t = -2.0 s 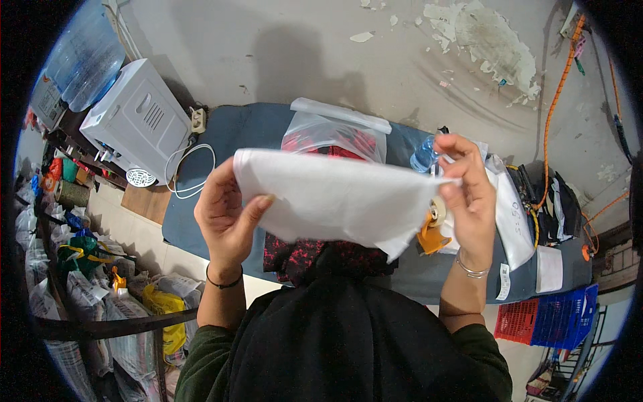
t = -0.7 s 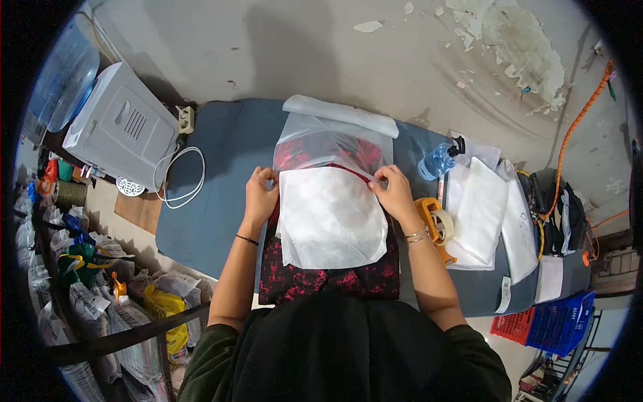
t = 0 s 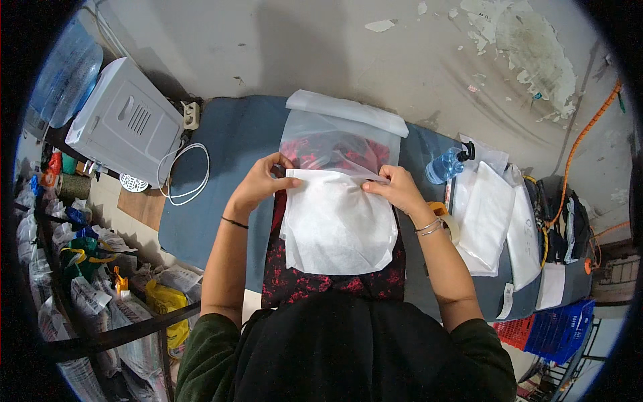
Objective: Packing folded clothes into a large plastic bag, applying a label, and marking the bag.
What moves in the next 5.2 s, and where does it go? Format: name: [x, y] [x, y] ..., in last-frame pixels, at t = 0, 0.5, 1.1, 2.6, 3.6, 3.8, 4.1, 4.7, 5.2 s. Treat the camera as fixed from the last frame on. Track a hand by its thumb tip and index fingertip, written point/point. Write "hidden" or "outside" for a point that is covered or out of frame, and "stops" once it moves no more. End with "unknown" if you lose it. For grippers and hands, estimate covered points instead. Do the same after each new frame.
large translucent plastic bag: [340, 141] [340, 138] [341, 138] [341, 144] [342, 162] [340, 170] [340, 186] [335, 191] [335, 190]
left hand: [299, 181]/[290, 172] [303, 184]/[288, 172] [300, 177]/[292, 168] [275, 214]/[273, 207] [285, 229]/[289, 234] [282, 239]/[280, 242] [271, 256]/[268, 257] [273, 278]/[266, 271] [280, 262]/[283, 250]
right hand: [365, 187]/[382, 188] [352, 174]/[359, 175] [348, 181]/[357, 180] [396, 210]/[403, 206] [390, 226]/[385, 221] [393, 236]/[392, 232] [403, 250]/[408, 249] [401, 256]/[409, 253] [392, 249]/[382, 239]

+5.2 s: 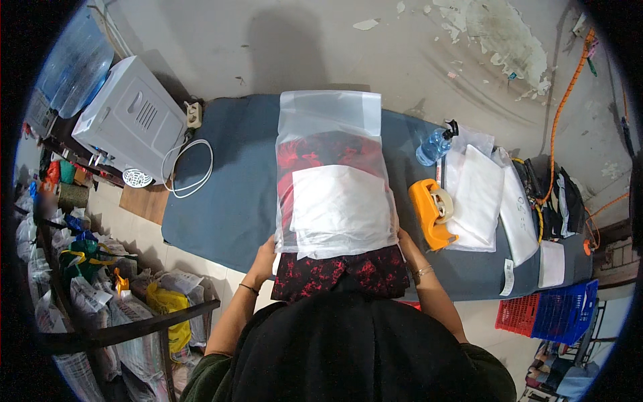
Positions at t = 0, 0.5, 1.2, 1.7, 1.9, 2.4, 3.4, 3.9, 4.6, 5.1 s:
large translucent plastic bag: [333, 176] [332, 180] [334, 180] [334, 178] [336, 189] [337, 189] [337, 201] [332, 142] [344, 95] [370, 88]
stack of folded clothes: [337, 217] [337, 217] [337, 217] [337, 217] [337, 217] [337, 217] [338, 187] [331, 177] [343, 108] [343, 108]
white sheet: [340, 211] [340, 211] [340, 211] [340, 211] [340, 211] [340, 211] [328, 128] hidden hidden hidden
left hand: [283, 248]/[286, 236] [281, 266]/[272, 261] [297, 251]/[301, 245] [287, 261]/[280, 263] [280, 279]/[270, 279] [274, 268]/[268, 261] [241, 200]/[238, 185] [179, 30]/[186, 18] [320, 70]/[328, 28] [331, 54]/[325, 46]
right hand: [390, 230]/[380, 223] [405, 247]/[403, 246] [380, 245]/[379, 242] [406, 249]/[406, 241] [406, 271]/[409, 270] [404, 256]/[408, 254] [429, 200]/[428, 191] [491, 36]/[487, 46] [425, 29]/[437, 28] [450, 66]/[443, 44]

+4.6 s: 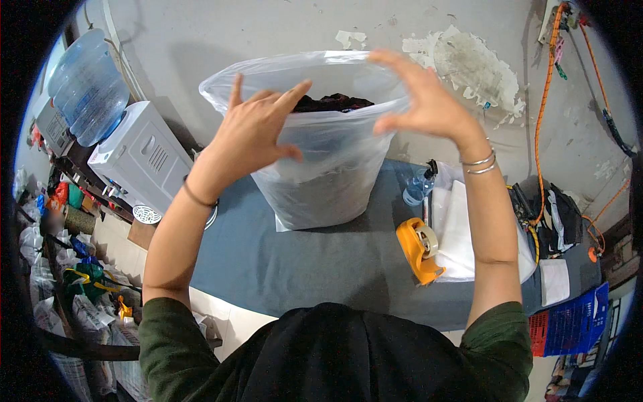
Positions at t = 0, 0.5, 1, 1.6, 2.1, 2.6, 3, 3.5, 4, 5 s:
large translucent plastic bag: [316, 151] [337, 143] [344, 157] [346, 160] [325, 144] [314, 146] [307, 154] [309, 148] [326, 140] [313, 148]
blue spray bottle: [419, 187] [419, 187] [419, 187] [419, 187] [416, 192] [467, 141] [435, 192] [441, 184] [419, 189] [414, 193]
left hand: [296, 131]/[300, 96] [304, 118]/[299, 112] [364, 166]/[371, 151] [363, 127]/[364, 128] [293, 202]/[305, 190] [316, 215]/[320, 210] [326, 216]/[333, 214] [319, 191]/[320, 188] [301, 109]/[275, 71] [248, 126]/[258, 124]
right hand: [385, 82]/[396, 79] [408, 112]/[398, 94] [379, 115]/[373, 112] [386, 123]/[382, 116] [408, 185]/[425, 159] [481, 99]/[463, 85] [377, 158]/[386, 165] [405, 139]/[397, 141] [423, 169]/[433, 155] [357, 206]/[387, 188]

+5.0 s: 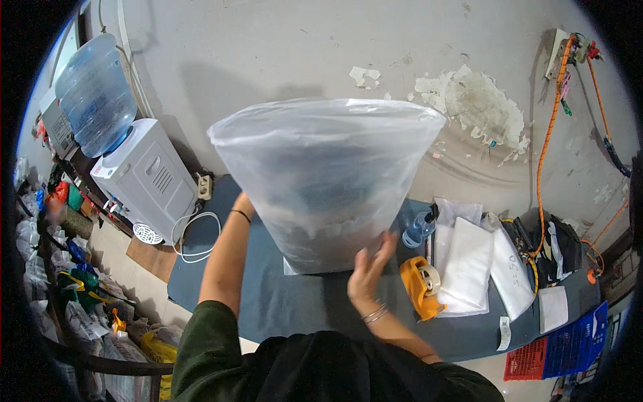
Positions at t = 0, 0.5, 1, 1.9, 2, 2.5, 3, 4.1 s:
large translucent plastic bag: [323, 186] [350, 210] [329, 221] [346, 219] [353, 223] [347, 242] [364, 261] [331, 282]
stack of folded clothes: [323, 201] [342, 215] [327, 225] [342, 233] [348, 237] [344, 250] [344, 274] [330, 287]
left hand: [258, 157]/[268, 155] [295, 265]/[292, 254] [232, 123]/[258, 111] [241, 147]/[237, 122] [305, 148]/[306, 100] [365, 197]/[358, 182] [368, 270]/[350, 251] [366, 250]/[350, 248]
right hand: [366, 246]/[394, 228] [401, 199]/[386, 187] [396, 255]/[391, 215] [457, 158]/[464, 150] [457, 157]/[463, 147] [374, 197]/[393, 165] [445, 163]/[408, 161] [390, 244]/[387, 218]

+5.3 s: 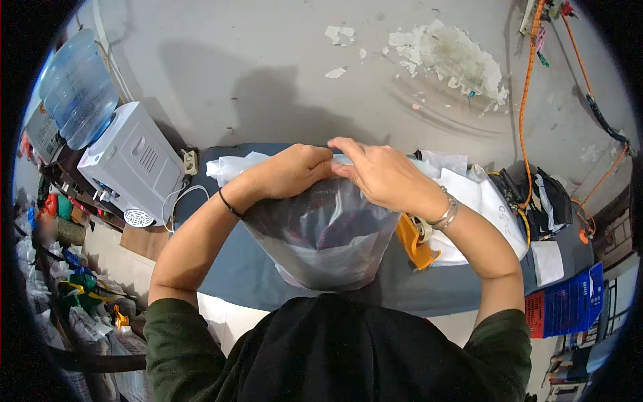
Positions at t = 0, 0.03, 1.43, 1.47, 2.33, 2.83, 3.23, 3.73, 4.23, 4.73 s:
large translucent plastic bag: [321, 219] [322, 219] [326, 232] [327, 233] [341, 229] [335, 235] [329, 238] [332, 230] [322, 225] [327, 247]
stack of folded clothes: [321, 226] [322, 226] [327, 242] [329, 243] [341, 241] [334, 245] [332, 248] [332, 244] [323, 234] [328, 261]
left hand: [344, 169]/[324, 175] [337, 170]/[320, 173] [338, 186]/[331, 187] [337, 187]/[329, 188] [311, 183]/[295, 185] [314, 186]/[300, 189] [322, 196]/[313, 198] [327, 199]/[315, 201] [267, 187]/[262, 186] [255, 225]/[251, 228]
right hand: [349, 163]/[344, 141] [351, 163]/[348, 144] [371, 196]/[367, 184] [382, 197]/[377, 187] [440, 241]/[445, 232] [440, 270]/[437, 274] [373, 216]/[380, 181] [386, 179]/[400, 173] [432, 249]/[440, 240] [434, 286]/[434, 287]

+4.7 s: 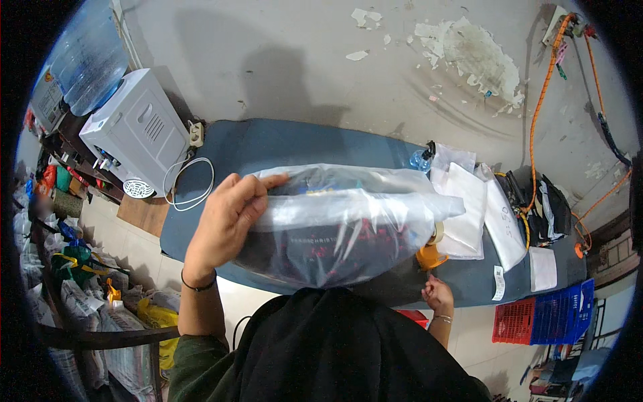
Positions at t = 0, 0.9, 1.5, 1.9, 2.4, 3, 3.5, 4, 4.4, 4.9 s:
large translucent plastic bag: [337, 226] [329, 243] [329, 240] [326, 224] [329, 239] [319, 242] [327, 234] [356, 182] [345, 195] [338, 199]
stack of folded clothes: [337, 241] [327, 258] [326, 256] [326, 238] [326, 255] [316, 260] [327, 249] [352, 194] [349, 203] [341, 212]
left hand: [262, 199]/[258, 203] [255, 234]/[251, 237] [237, 221]/[236, 228] [228, 203]/[229, 211] [247, 214]/[245, 222] [252, 226]/[249, 232] [264, 260]/[222, 227] [331, 214]/[296, 147] [361, 254]/[370, 250] [338, 230]/[353, 211]
right hand: [432, 275]/[432, 277] [336, 211]/[348, 175] [438, 245]/[446, 236] [443, 271]/[442, 273] [502, 252]/[498, 256] [293, 237]/[294, 201] [400, 179]/[400, 172] [423, 197]/[413, 158] [423, 277]/[415, 243] [369, 221]/[368, 220]

